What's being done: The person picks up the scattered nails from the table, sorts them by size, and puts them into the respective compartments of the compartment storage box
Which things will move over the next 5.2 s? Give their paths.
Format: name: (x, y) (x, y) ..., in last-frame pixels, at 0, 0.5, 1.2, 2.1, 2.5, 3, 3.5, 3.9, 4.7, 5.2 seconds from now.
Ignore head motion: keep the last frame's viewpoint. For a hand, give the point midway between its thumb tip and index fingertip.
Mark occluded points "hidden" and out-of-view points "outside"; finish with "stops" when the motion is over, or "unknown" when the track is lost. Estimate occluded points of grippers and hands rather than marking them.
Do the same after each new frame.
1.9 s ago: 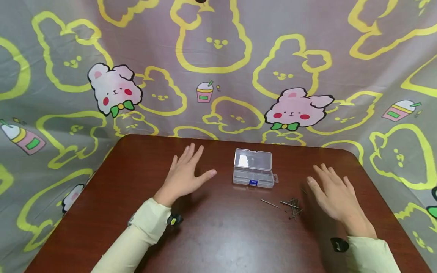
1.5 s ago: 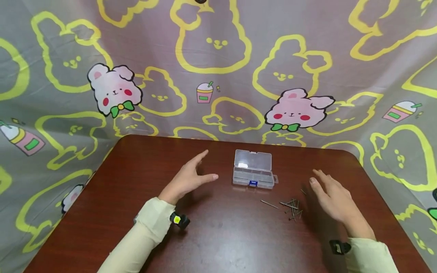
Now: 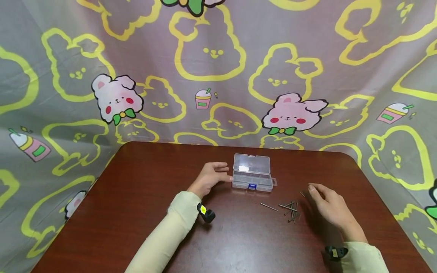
short metal nail: (302, 194) (302, 194) (302, 194) (302, 194) (302, 194) (301, 194) (300, 190) (294, 188) (279, 186) (275, 182)
left hand: (230, 172) (234, 173) (236, 176) (237, 179) stops
right hand: (310, 185) (310, 187) (308, 191) (309, 196) (305, 197) (306, 200) (303, 194) (297, 191) (282, 188) (276, 187)

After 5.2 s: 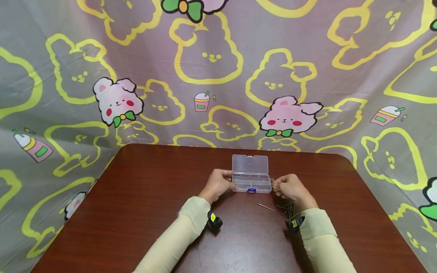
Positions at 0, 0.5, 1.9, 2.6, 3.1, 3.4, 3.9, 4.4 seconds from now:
long metal nail: (266, 207) (266, 207) (266, 207) (266, 207) (266, 207) (266, 206) (267, 202) (268, 194)
right hand: (273, 187) (270, 187) (274, 200) (271, 210) (271, 210) (273, 211) (274, 207) (273, 197)

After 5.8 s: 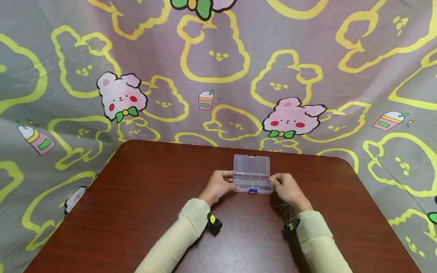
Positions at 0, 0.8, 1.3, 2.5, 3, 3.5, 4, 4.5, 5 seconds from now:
long metal nail: (264, 181) (259, 177) (257, 177) stops
right hand: (271, 183) (268, 178) (266, 176) (267, 176) (272, 181) (276, 189) (281, 195) (286, 202) (289, 207)

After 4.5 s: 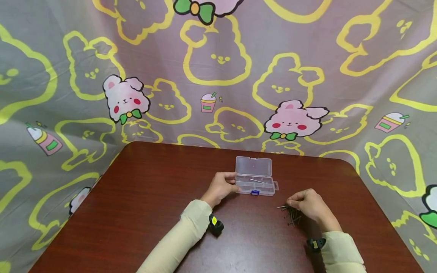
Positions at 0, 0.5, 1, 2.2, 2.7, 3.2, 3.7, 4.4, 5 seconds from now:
medium metal nail: (285, 207) (285, 206) (287, 201) (278, 190) (273, 185) (270, 181) (266, 180) (263, 180) (261, 180)
right hand: (288, 204) (291, 208) (293, 204) (283, 193) (279, 189) (274, 184) (270, 182) (267, 183) (265, 182)

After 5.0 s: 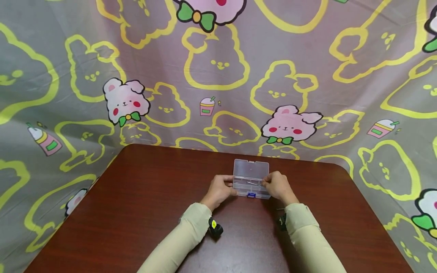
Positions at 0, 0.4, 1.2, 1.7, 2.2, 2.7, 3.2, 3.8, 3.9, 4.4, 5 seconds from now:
medium metal nail: (283, 208) (283, 208) (283, 208) (283, 208) (283, 208) (282, 209) (283, 203) (278, 195) (278, 193) (271, 192) (265, 189)
right hand: (262, 184) (263, 183) (286, 196) (288, 203) (290, 208) (289, 210) (290, 205) (284, 196) (284, 195) (277, 193) (271, 190)

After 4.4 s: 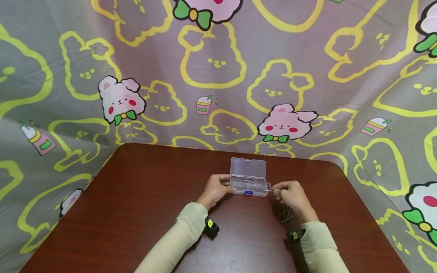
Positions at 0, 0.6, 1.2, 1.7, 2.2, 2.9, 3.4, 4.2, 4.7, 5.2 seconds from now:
medium metal nail: (268, 190) (262, 187) (256, 185) (251, 185) (247, 185) (242, 185) stops
right hand: (274, 190) (268, 188) (262, 185) (258, 186) (256, 186) (247, 186) (248, 184) (270, 192) (279, 198) (285, 205)

